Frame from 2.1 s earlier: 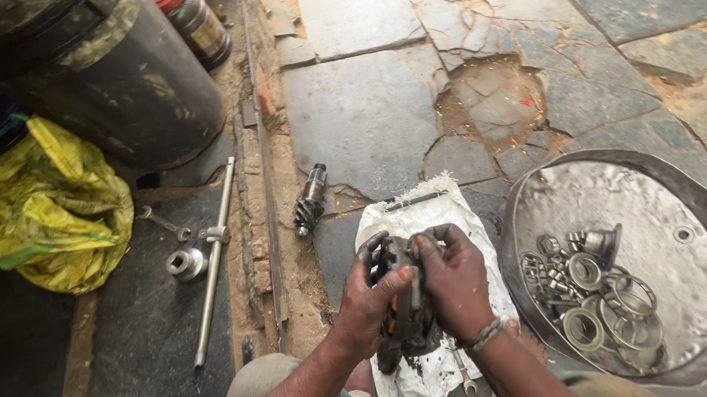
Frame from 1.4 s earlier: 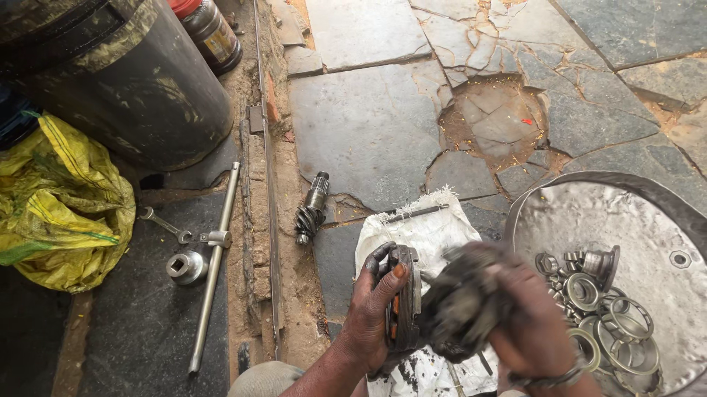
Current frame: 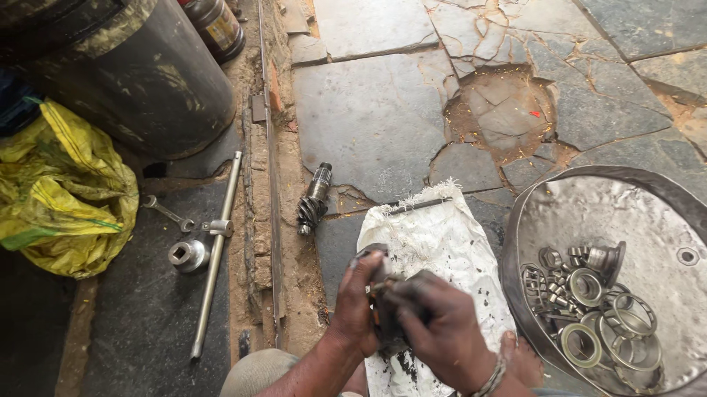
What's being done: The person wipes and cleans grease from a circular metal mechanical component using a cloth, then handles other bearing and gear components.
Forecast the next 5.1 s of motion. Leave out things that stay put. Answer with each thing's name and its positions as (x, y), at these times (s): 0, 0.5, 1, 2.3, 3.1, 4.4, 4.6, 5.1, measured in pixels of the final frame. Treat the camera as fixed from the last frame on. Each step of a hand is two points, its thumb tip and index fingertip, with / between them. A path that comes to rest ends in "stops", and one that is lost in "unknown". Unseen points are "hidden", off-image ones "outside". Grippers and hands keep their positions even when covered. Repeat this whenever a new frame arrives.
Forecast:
round notched metal seal housing: (381, 289) (371, 280) (397, 276) (395, 283) (393, 287) (385, 280) (382, 279) (370, 270)
greasy dark cloth rag: (398, 309) (429, 323) (422, 313) (416, 313) (414, 285) (398, 304) (394, 303) (404, 296)
left hand: (373, 255)/(382, 255) (342, 233)/(370, 250) (386, 254)/(422, 250) (384, 247)/(397, 257) (393, 259)/(405, 260) (376, 248)/(391, 253) (369, 247)/(401, 266) (344, 233)/(379, 243)
right hand: (400, 307)/(392, 291) (437, 305)/(426, 291) (428, 273)/(417, 267) (411, 310)/(414, 311) (416, 265)/(421, 262) (407, 307)/(403, 290) (401, 315)/(395, 302) (421, 287)/(414, 270)

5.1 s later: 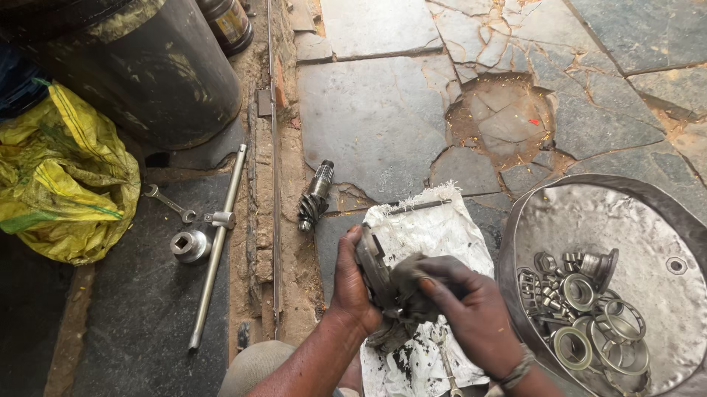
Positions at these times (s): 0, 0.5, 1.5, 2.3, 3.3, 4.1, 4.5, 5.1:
round notched metal seal housing: (374, 268) (369, 272) (366, 260) (401, 267) (390, 274) (388, 266) (396, 273) (375, 268)
greasy dark cloth rag: (407, 296) (395, 299) (404, 304) (416, 306) (446, 306) (464, 300) (420, 281) (396, 318)
left hand: (352, 229)/(384, 242) (346, 236)/(376, 248) (331, 219)/(367, 228) (395, 257)/(434, 274) (387, 231)/(390, 241) (390, 235)/(388, 232) (399, 242)/(397, 232) (357, 230)/(373, 242)
right hand: (424, 288)/(418, 271) (397, 327)/(395, 305) (427, 302)/(420, 288) (421, 288)/(418, 281) (491, 280)/(479, 259) (492, 253)/(479, 244) (430, 264)/(424, 253) (407, 319)/(400, 303)

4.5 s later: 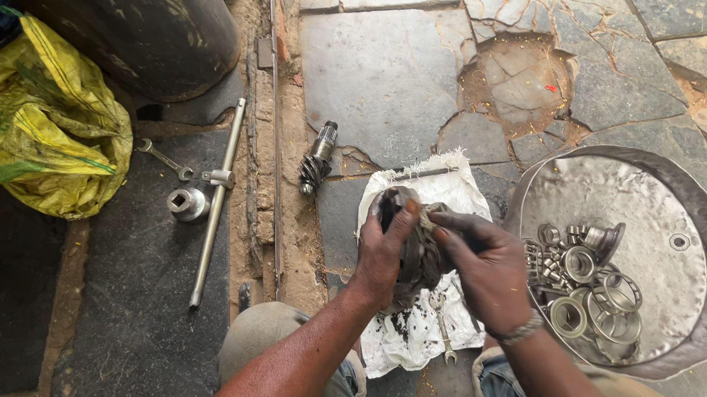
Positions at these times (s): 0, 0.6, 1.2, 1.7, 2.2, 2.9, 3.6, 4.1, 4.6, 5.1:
round notched metal seal housing: (404, 243) (381, 236) (401, 241) (412, 252) (402, 260) (396, 242) (396, 249) (384, 250) (404, 250) (409, 262)
greasy dark cloth rag: (429, 251) (402, 289) (425, 275) (442, 253) (414, 254) (452, 267) (408, 265) (400, 288) (418, 277) (422, 274)
left hand: (410, 209)/(407, 199) (363, 194)/(380, 209) (389, 206)/(454, 245) (405, 208)/(418, 209) (401, 219)/(403, 216) (391, 203)/(390, 204) (399, 209)/(397, 206) (374, 203)/(394, 204) (408, 214)/(406, 211) (414, 229)/(405, 210)
right hand: (441, 234)/(435, 222) (414, 290)/(407, 274) (414, 270)/(413, 255) (455, 229)/(446, 212) (420, 274)/(411, 239) (471, 237)/(472, 225) (418, 254)/(411, 234) (411, 287)/(400, 261) (430, 252)/(426, 240) (432, 241)/(438, 238)

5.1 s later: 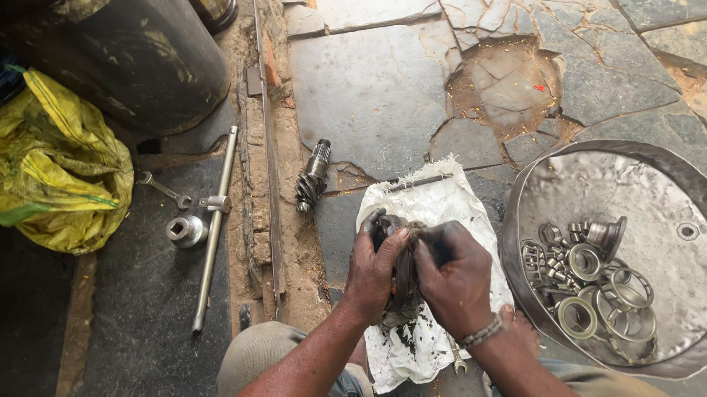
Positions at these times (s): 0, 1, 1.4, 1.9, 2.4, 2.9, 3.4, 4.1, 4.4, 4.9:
round notched metal seal housing: (400, 265) (375, 251) (377, 253) (383, 251) (401, 280) (394, 270) (383, 265) (398, 258) (389, 261) (384, 264)
greasy dark cloth rag: (413, 276) (389, 280) (409, 297) (405, 289) (427, 286) (404, 274) (403, 296) (420, 258) (398, 287) (408, 305)
left hand: (401, 232)/(393, 215) (358, 216)/(373, 216) (351, 208)/(371, 226) (351, 207)/(390, 233) (389, 227)/(422, 237) (386, 224)/(392, 226) (372, 223)/(389, 228) (392, 215)/(399, 217) (375, 212)/(387, 224) (365, 209)/(381, 225)
right hand: (419, 243)/(425, 240) (390, 290)/(391, 275) (431, 287)/(431, 283) (410, 273)/(411, 267) (426, 250)/(423, 245) (406, 263)/(402, 244) (416, 296)/(405, 279) (422, 239)/(421, 231) (408, 279)/(399, 264) (422, 306)/(419, 294)

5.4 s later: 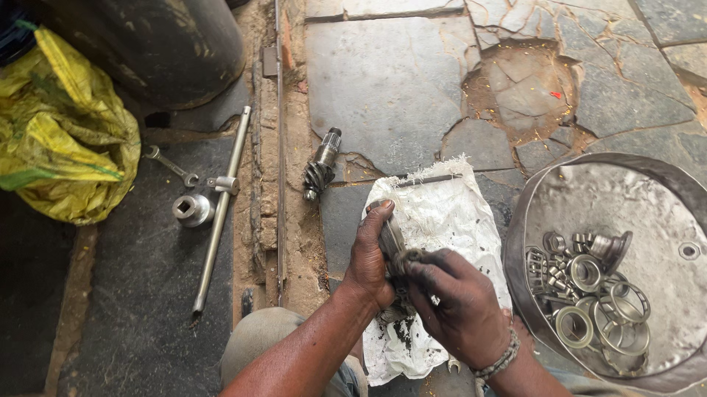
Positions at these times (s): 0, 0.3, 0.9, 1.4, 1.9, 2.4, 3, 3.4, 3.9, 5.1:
round notched metal seal housing: (392, 248) (388, 242) (401, 251) (379, 236) (384, 239) (381, 241) (396, 246) (384, 229) (377, 235) (363, 228)
greasy dark cloth rag: (405, 287) (411, 297) (418, 286) (417, 289) (417, 296) (406, 290) (453, 274) (478, 282) (422, 292) (425, 277)
left hand: (383, 204)/(395, 211) (362, 198)/(379, 219) (393, 212)/(399, 223) (342, 194)/(370, 209) (337, 197)/(375, 195) (344, 201)/(376, 203) (357, 203)/(399, 201) (330, 183)/(387, 185) (326, 191)/(375, 192) (316, 200)/(356, 198)
right hand: (409, 287)/(406, 266) (426, 294)/(428, 283) (417, 289)/(419, 271) (443, 278)/(446, 259) (443, 266)/(441, 255) (413, 283)/(410, 274) (475, 242)/(470, 233) (531, 243)/(519, 227) (434, 276)/(421, 249) (407, 277)/(405, 266)

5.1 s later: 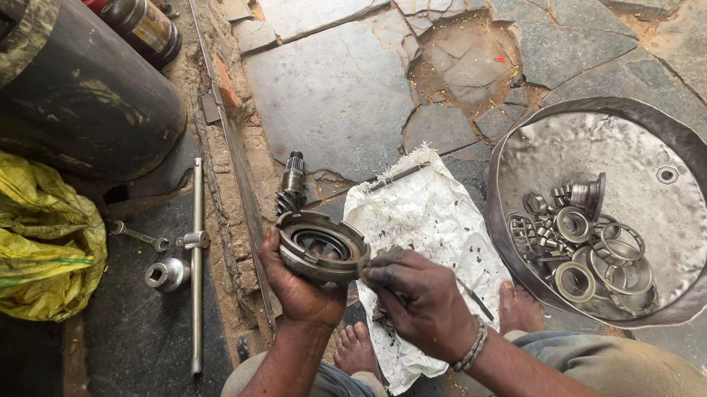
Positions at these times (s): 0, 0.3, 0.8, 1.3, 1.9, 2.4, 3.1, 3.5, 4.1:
round notched metal seal housing: (323, 248) (326, 249) (374, 243) (387, 276) (386, 267) (391, 267) (383, 274) (385, 276) (393, 272)
greasy dark cloth rag: (387, 281) (395, 288) (400, 297) (406, 294) (411, 269) (418, 242) (410, 270) (406, 261) (428, 261)
left hand: (267, 235)/(309, 220) (262, 233)/(309, 216) (348, 250)/(366, 238) (365, 251)/(384, 272) (366, 255)/(381, 273) (377, 261)/(385, 283) (364, 256)/(371, 275) (369, 259)/(373, 278) (372, 253)/(380, 272)
right hand: (370, 286)/(365, 276) (406, 251)/(398, 247) (424, 234)/(411, 230) (415, 231)/(405, 223) (438, 221)/(432, 214) (431, 234)/(424, 230) (427, 257)/(419, 248) (410, 270)/(400, 257) (433, 234)/(439, 233)

